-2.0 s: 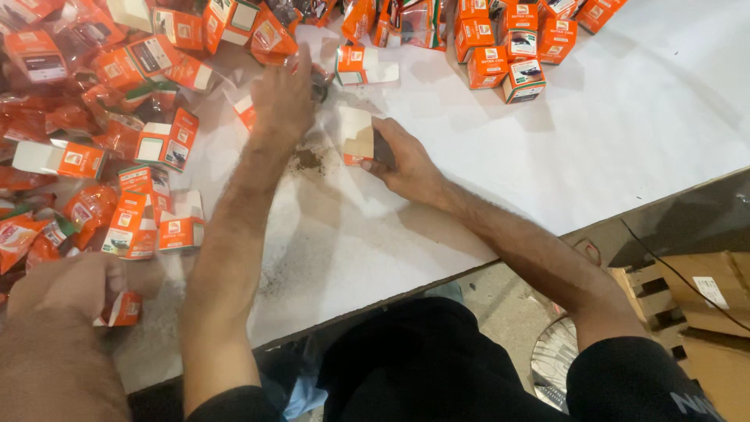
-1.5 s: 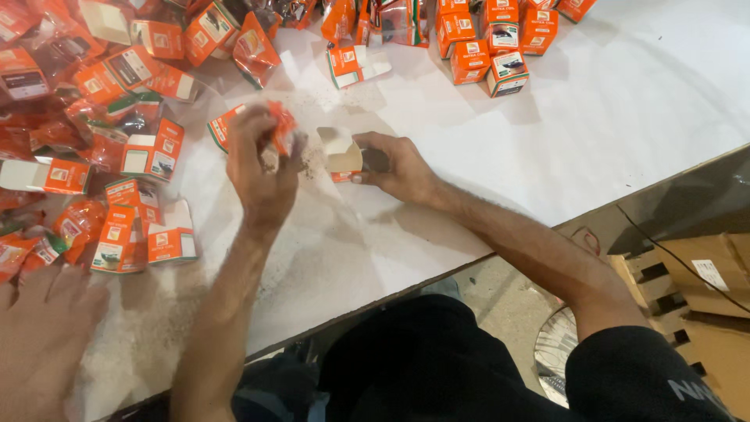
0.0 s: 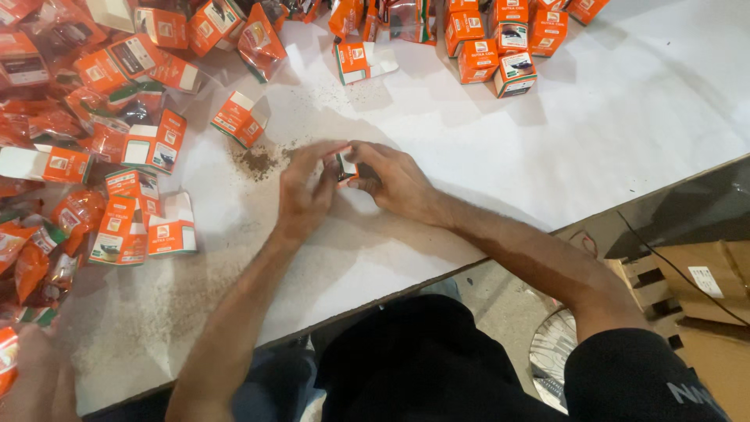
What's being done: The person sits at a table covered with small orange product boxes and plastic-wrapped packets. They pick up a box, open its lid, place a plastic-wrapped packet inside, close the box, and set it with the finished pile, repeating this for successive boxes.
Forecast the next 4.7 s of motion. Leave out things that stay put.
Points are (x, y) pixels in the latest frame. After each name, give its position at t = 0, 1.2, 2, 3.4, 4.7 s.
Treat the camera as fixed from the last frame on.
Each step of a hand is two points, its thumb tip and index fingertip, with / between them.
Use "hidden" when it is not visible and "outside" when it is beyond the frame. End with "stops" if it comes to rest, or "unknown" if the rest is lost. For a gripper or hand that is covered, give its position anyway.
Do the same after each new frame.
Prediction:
small orange box: (347, 166) (447, 47) stops
small orange box: (357, 62) (388, 87) (347, 165) (327, 168) (408, 82)
small orange box: (239, 120) (239, 120) (239, 120) (239, 120) (174, 122)
orange plastic-wrapped packet: (260, 46) (260, 46) (296, 139) (328, 169) hidden
left hand: (332, 164)/(335, 141) (387, 107)/(375, 64) (306, 145)/(288, 135) (312, 178)/(332, 154) (245, 146)/(224, 94)
right hand: (351, 187)/(352, 157) (393, 110)/(396, 98) (352, 187)/(350, 154) (364, 183)/(348, 147) (382, 135)/(384, 83)

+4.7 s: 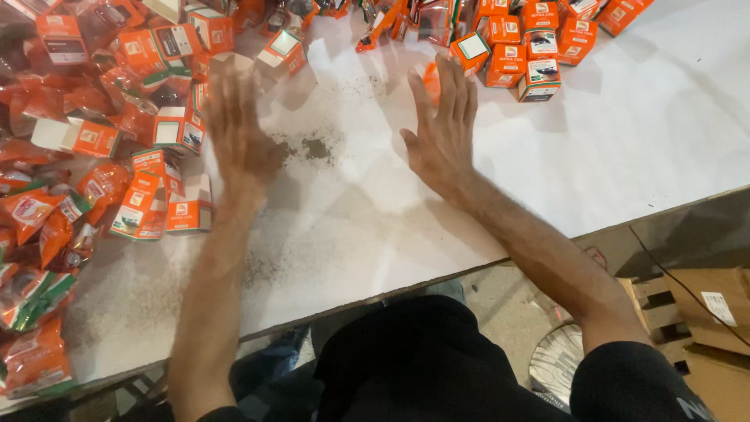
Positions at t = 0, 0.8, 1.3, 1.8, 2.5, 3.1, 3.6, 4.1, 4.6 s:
small orange box: (431, 82) (462, 60) stops
small orange box: (206, 103) (355, 136) (356, 139) (370, 155) (354, 153) (347, 157) (358, 157) stops
orange plastic-wrapped packet: hidden (172, 83) (182, 59) (354, 153) (349, 151) (342, 159) hidden hidden hidden
left hand: (266, 135)/(250, 82) (193, 84)/(163, 74) (210, 90)/(189, 81) (358, 172)/(352, 149) (356, 149)/(343, 140) (335, 146)/(347, 152) (358, 182)/(357, 153) (344, 172)/(344, 164) (351, 181)/(349, 172)
right hand: (401, 133)/(408, 82) (356, 166)/(359, 119) (358, 174)/(360, 123) (363, 179)/(358, 138) (366, 180)/(368, 126) (378, 182)/(351, 138) (372, 177)/(370, 140) (363, 180)/(362, 147) (358, 182)/(361, 145)

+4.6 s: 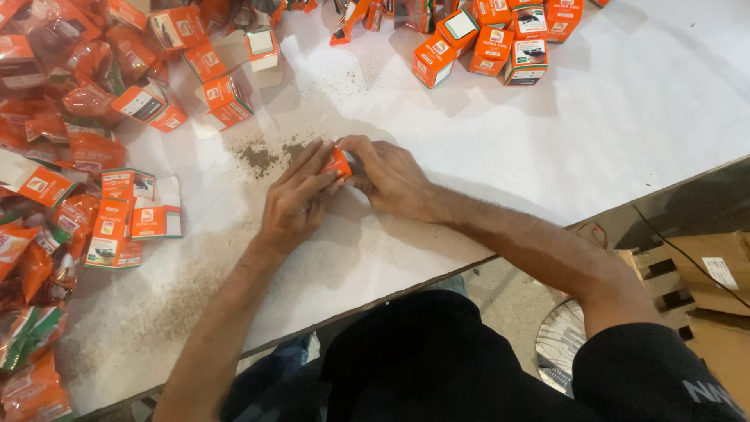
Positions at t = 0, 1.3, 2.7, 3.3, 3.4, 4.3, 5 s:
small orange box: (339, 163) (504, 22) stops
small orange box: (227, 101) (343, 126) (352, 161) (336, 154) (334, 153) (344, 163) (347, 159)
orange plastic-wrapped packet: hidden hidden (344, 153) (329, 149) (327, 152) hidden hidden
left hand: (337, 182)/(334, 173) (120, 124)/(62, 113) (343, 153)/(341, 138) (342, 150)/(342, 135) (336, 150)/(336, 132) (344, 182)/(343, 156) (332, 185)/(343, 167)
right hand: (345, 182)/(344, 144) (347, 153)/(356, 94) (352, 184)/(339, 139) (356, 190)/(346, 135) (354, 192)/(342, 140) (347, 183)/(357, 146) (355, 180)/(344, 135)

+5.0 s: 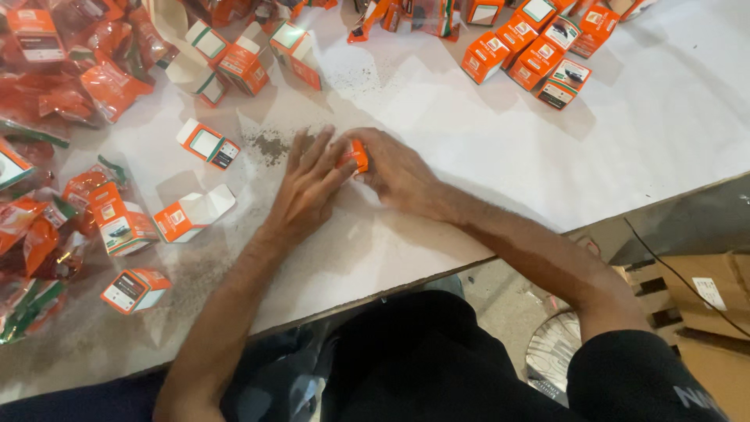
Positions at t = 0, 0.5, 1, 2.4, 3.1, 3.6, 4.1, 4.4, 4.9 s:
small orange box: (355, 156) (436, 23) stops
small orange box: (209, 144) (338, 135) (329, 157) (339, 155) (344, 156) (349, 157) (346, 159) (347, 152) (425, 45)
small orange box: hidden hidden hidden (232, 96) (232, 96) (232, 96) (232, 96) (232, 96) (345, 146)
orange plastic-wrapped packet: hidden hidden (148, 91) (330, 146) hidden hidden hidden hidden hidden
left hand: (338, 181)/(350, 163) (332, 180)/(340, 138) (168, 103)/(137, 63) (334, 138)/(335, 137) (332, 155)/(332, 134) (341, 167)/(337, 158) (339, 177)/(334, 173) (338, 179)/(337, 164) (329, 143)/(322, 128)
right hand: (361, 177)/(354, 131) (340, 176)/(344, 112) (336, 182)/(333, 138) (351, 175)/(341, 132) (351, 174)/(349, 141) (350, 175)/(352, 136) (354, 177)/(344, 124) (354, 167)/(340, 118) (343, 171)/(337, 112)

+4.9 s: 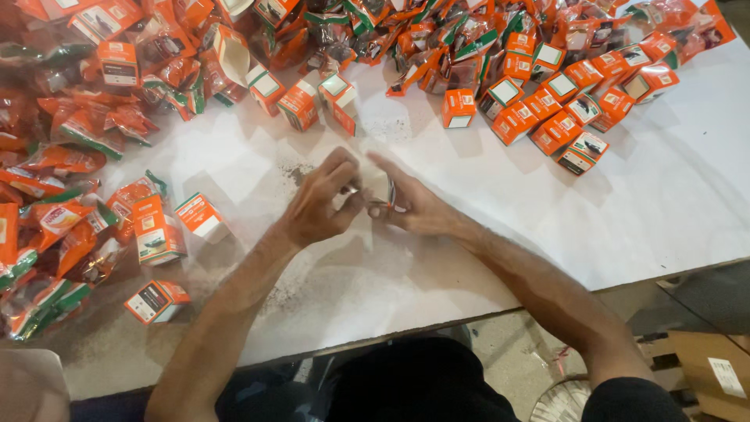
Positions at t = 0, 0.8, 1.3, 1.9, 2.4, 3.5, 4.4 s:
small orange box: (375, 190) (363, 197) (379, 204) (364, 194) (362, 196) (367, 191) (506, 104)
small orange box: (300, 105) (300, 105) (300, 105) (300, 105) (300, 105) (300, 105) (302, 80)
orange plastic-wrapped packet: hidden (301, 174) (367, 195) (361, 190) (361, 188) hidden hidden
left hand: (360, 185)/(356, 171) (285, 185)/(293, 158) (373, 216)/(368, 191) (368, 190)/(371, 174) (348, 182)/(355, 184) (369, 226)/(372, 196) (313, 101)/(285, 87)
right hand: (370, 212)/(370, 158) (373, 220)/(366, 180) (375, 221)/(371, 185) (373, 223)/(376, 174) (379, 222)/(366, 192) (372, 210)/(366, 155) (385, 180)/(396, 133)

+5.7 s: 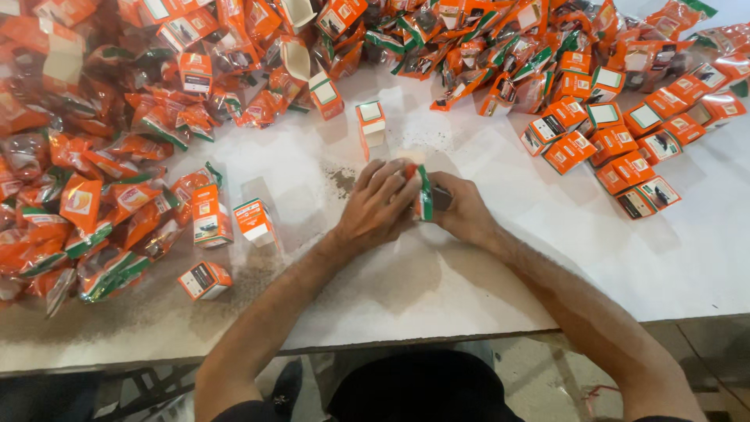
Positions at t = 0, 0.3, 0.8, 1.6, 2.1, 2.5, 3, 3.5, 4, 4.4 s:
small orange box: (429, 199) (418, 192) (418, 192) (412, 197) (415, 199) (523, 136) (516, 145) stops
small orange box: (373, 127) (373, 127) (373, 127) (373, 127) (373, 127) (407, 139) (456, 176) (427, 210) (425, 201) (415, 194)
orange plastic-wrapped packet: hidden hidden hidden hidden hidden hidden (458, 115) (411, 196) (414, 207) (405, 197)
left hand: (416, 212)/(420, 179) (420, 194)/(417, 185) (417, 184)/(413, 168) (409, 212)/(414, 189) (405, 219)/(408, 207) (383, 154)/(390, 136) (463, 134)/(484, 102) (404, 207)/(400, 202) (413, 206)/(416, 197) (409, 188)/(412, 184)
right hand: (415, 216)/(417, 183) (414, 218)/(415, 181) (417, 210)/(429, 175) (410, 217)/(426, 190) (413, 219)/(413, 200) (457, 189)/(479, 137) (435, 202)/(451, 161) (407, 226)/(417, 195) (408, 227)/(416, 192) (410, 224)/(427, 182)

